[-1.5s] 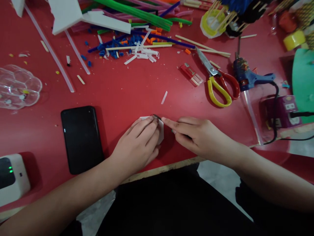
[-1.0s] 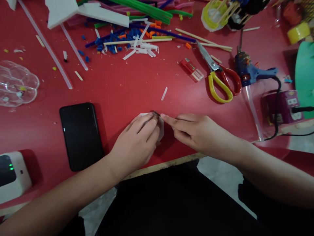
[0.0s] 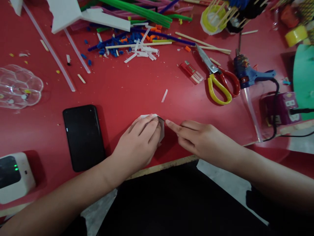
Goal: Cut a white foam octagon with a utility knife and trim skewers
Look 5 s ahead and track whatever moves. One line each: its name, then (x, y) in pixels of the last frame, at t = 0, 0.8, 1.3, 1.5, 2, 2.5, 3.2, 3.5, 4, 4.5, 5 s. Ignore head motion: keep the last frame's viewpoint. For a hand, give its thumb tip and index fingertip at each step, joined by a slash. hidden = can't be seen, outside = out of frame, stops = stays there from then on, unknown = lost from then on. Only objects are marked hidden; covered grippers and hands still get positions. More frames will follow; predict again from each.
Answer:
white foam octagon: (151, 130) (152, 131) (152, 131) (147, 120) (149, 119) (148, 128) (150, 126) stops
green and black utility knife: (187, 139) (207, 136) (221, 116) (222, 116) (222, 116) (208, 114) (183, 135) (182, 135) (182, 134) (181, 134) (185, 136)
left hand: (156, 141)/(162, 125) (164, 151)/(159, 116) (153, 144)/(151, 121) (151, 136)/(144, 116) (151, 136)/(141, 105) (155, 143)/(159, 128) (153, 141)/(158, 123) (152, 141)/(158, 123) (153, 137)/(158, 123) stops
right hand: (178, 137)/(163, 124) (196, 135)/(185, 121) (174, 118)/(175, 112) (163, 109)/(163, 94) (155, 60)/(152, 65) (202, 119)/(197, 109) (178, 131)/(161, 116) (176, 131)/(160, 118) (177, 131)/(160, 118) (177, 132)/(160, 121) (179, 134)/(162, 120)

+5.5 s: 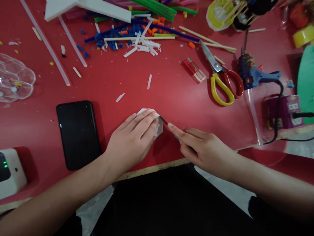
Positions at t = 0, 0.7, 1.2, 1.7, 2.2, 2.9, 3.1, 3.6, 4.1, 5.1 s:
white foam octagon: (149, 124) (148, 128) (146, 133) (145, 134) (145, 134) (144, 159) (144, 149) (146, 140) (142, 125) (138, 128)
green and black utility knife: (187, 143) (217, 122) (218, 116) stops
thin white foam strip: (149, 81) (149, 81) (149, 81) (134, 59) (133, 36) hidden hidden hidden hidden hidden
short white foam sliver: hidden (170, 117) (168, 113) (135, 59) (134, 37) hidden hidden hidden hidden hidden
left hand: (152, 136)/(158, 122) (154, 138)/(154, 123) (137, 124)/(133, 103) (134, 121)/(127, 95) (156, 148)/(150, 113) (136, 126)/(141, 105) (132, 124)/(135, 103) (157, 143)/(142, 126) (149, 128)/(139, 115) (143, 128)/(141, 129)
right hand: (182, 142)/(166, 126) (210, 129)/(198, 117) (167, 112)/(165, 110) (139, 69)/(130, 68) (140, 46)/(130, 44) (148, 150)/(148, 128) (149, 140)/(152, 133) (150, 125)/(152, 125) (151, 125)/(153, 119) (155, 126)/(155, 126)

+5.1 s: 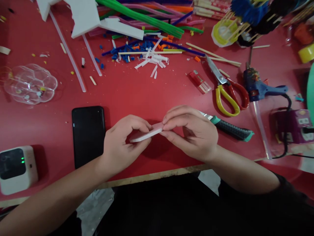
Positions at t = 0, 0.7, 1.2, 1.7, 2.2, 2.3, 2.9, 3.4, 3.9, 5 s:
white foam octagon: (147, 134) (136, 119) (140, 123) (154, 112) (154, 114) (153, 115) (153, 105) (157, 105) (151, 104) (142, 114)
left hand: (150, 134)/(149, 135) (140, 120)/(129, 115) (147, 119)/(133, 96) (110, 127)/(89, 92) (109, 124)/(102, 95) (111, 124)/(102, 97) (142, 115)/(133, 81) (152, 136)/(131, 85) (142, 124)/(126, 84) (146, 131)/(133, 96)
right hand: (162, 132)/(162, 133) (165, 133)/(167, 128) (175, 102)/(168, 89) (165, 111)/(165, 99) (166, 114)/(164, 99) (165, 114)/(163, 100) (169, 116)/(172, 90) (185, 113)/(184, 93) (172, 112)/(174, 94) (156, 131)/(152, 102)

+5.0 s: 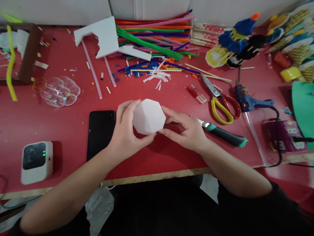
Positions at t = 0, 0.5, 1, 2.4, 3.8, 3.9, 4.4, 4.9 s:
white foam octagon: (149, 117) (153, 126) (153, 127) (149, 127) stops
wooden skewer: (208, 73) (205, 70) (202, 68) (157, 63) (208, 120) stops
left hand: (151, 133)/(143, 102) (153, 139)/(150, 110) (159, 144)/(152, 113) (148, 126)/(148, 112) (161, 97)/(169, 85) (159, 90)/(168, 78) (148, 96)/(160, 88) (149, 85)/(159, 71)
right hand: (160, 132)/(157, 108) (215, 81)/(207, 75) (210, 76)/(206, 76) (166, 63)/(162, 64) (212, 130)/(213, 130) stops

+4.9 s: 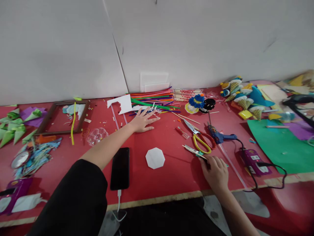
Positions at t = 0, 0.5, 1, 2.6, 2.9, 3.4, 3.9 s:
wooden skewer: (195, 152) (195, 152) (196, 154) (195, 152) (195, 152) (178, 114) (157, 105)
left hand: (154, 128)/(159, 119) (156, 128)/(156, 117) (151, 124)/(147, 116) (152, 111)/(155, 110) (148, 111)/(150, 109) (149, 111)/(148, 106) (146, 110)/(145, 105)
right hand: (200, 158)/(202, 158) (201, 159)/(202, 158) (200, 159)/(203, 159) (201, 158)/(203, 158) (201, 158)/(203, 159) (178, 118)/(175, 117) (159, 108)/(159, 104)

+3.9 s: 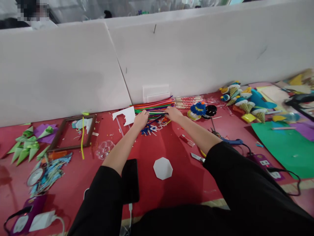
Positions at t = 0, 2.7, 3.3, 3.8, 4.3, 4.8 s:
large notched white foam sheet: (127, 115) (127, 115) (127, 115) (127, 115) (124, 117) (115, 113)
long white foam offcut: (145, 119) (145, 119) (145, 117) (128, 110) (128, 114) (128, 119)
wooden skewer: (161, 113) (160, 97) (151, 109) (152, 107) (149, 109) (152, 116)
right hand: (163, 117)/(163, 113) (157, 108)/(158, 105) (153, 114)/(152, 110) (153, 112)/(153, 108) (153, 115)/(152, 111) (154, 120)/(153, 114)

